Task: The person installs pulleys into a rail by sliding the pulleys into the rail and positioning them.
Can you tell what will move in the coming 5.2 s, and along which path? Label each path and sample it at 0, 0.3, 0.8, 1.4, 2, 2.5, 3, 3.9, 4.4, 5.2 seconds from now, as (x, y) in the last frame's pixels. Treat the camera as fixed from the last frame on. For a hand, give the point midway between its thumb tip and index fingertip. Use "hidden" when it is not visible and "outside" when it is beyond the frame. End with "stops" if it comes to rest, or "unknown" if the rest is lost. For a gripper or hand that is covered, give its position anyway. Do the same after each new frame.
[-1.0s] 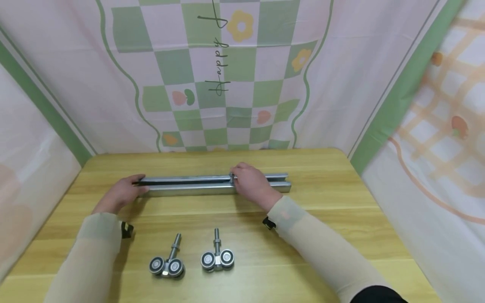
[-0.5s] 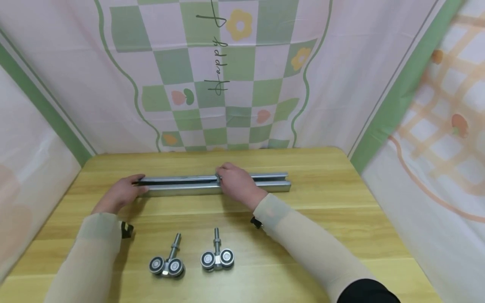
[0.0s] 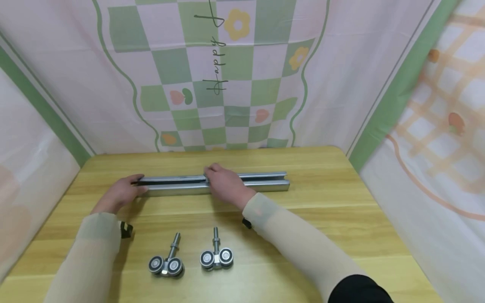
metal wheeled pulley with bolt: (208, 178) (201, 179) hidden hidden hidden hidden hidden hidden hidden (139, 178)
right hand: (218, 176) (211, 177) (201, 178) (193, 177) (181, 178) (170, 178) (159, 179) (151, 179) (150, 179) (171, 183)

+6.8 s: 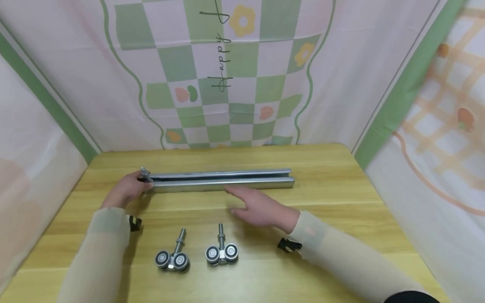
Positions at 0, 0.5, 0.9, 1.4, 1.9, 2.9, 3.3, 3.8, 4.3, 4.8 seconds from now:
right hand: (237, 198) (245, 207) (248, 212) (244, 218) (240, 218) (234, 224) (233, 225) (231, 227) stops

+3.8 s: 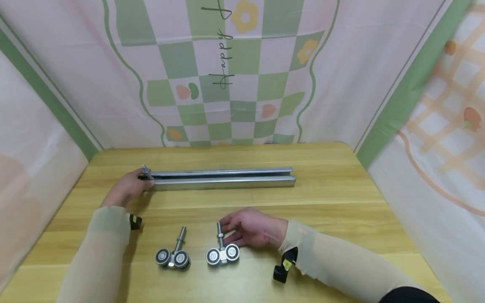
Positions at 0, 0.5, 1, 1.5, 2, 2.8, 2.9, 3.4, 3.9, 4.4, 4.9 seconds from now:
metal wheeled pulley with bolt: (222, 249) (222, 250) (223, 251) (224, 253) (225, 251) (227, 249) (227, 248) (231, 240) (236, 238) (239, 233) (241, 225)
right hand: (232, 226) (230, 228) (230, 229) (230, 228) (232, 226) (234, 224) (235, 224) (240, 216) (245, 214) (247, 211) (249, 209)

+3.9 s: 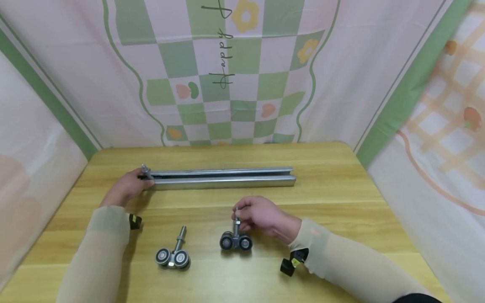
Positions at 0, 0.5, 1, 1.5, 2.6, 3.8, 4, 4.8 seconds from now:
metal wheeled pulley with bolt: (236, 237) (239, 232) (241, 224) (241, 223) (248, 221) (290, 209) (297, 208) (314, 199)
right hand: (245, 213) (246, 210) (249, 208) (251, 215) (256, 210) (304, 198) (310, 196) (328, 187)

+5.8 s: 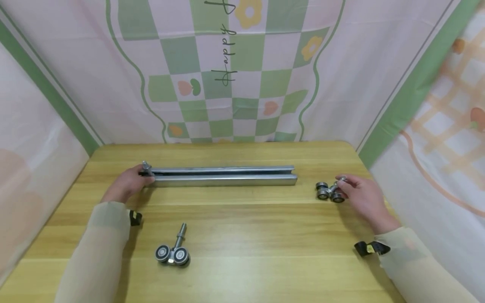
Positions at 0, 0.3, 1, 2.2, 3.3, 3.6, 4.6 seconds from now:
metal wheeled pulley with bolt: (331, 190) (334, 188) (341, 184) (343, 180) (329, 177) (321, 176) (306, 174)
right hand: (347, 179) (350, 177) (356, 172) (359, 167) (344, 166) (335, 166) (319, 164)

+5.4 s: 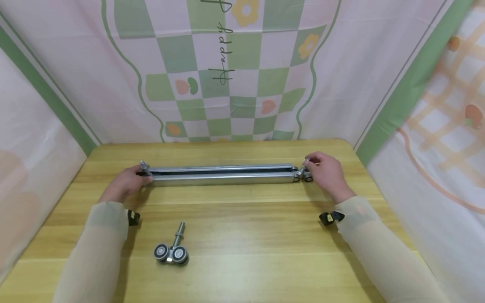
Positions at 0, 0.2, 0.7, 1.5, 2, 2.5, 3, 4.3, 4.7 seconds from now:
metal wheeled pulley with bolt: (302, 173) (302, 173) (302, 173) (298, 172) (295, 172) (290, 170) (282, 169) (255, 169) (249, 169)
right hand: (316, 159) (316, 159) (316, 159) (310, 157) (307, 159) (301, 160) (293, 160) (265, 162) (259, 162)

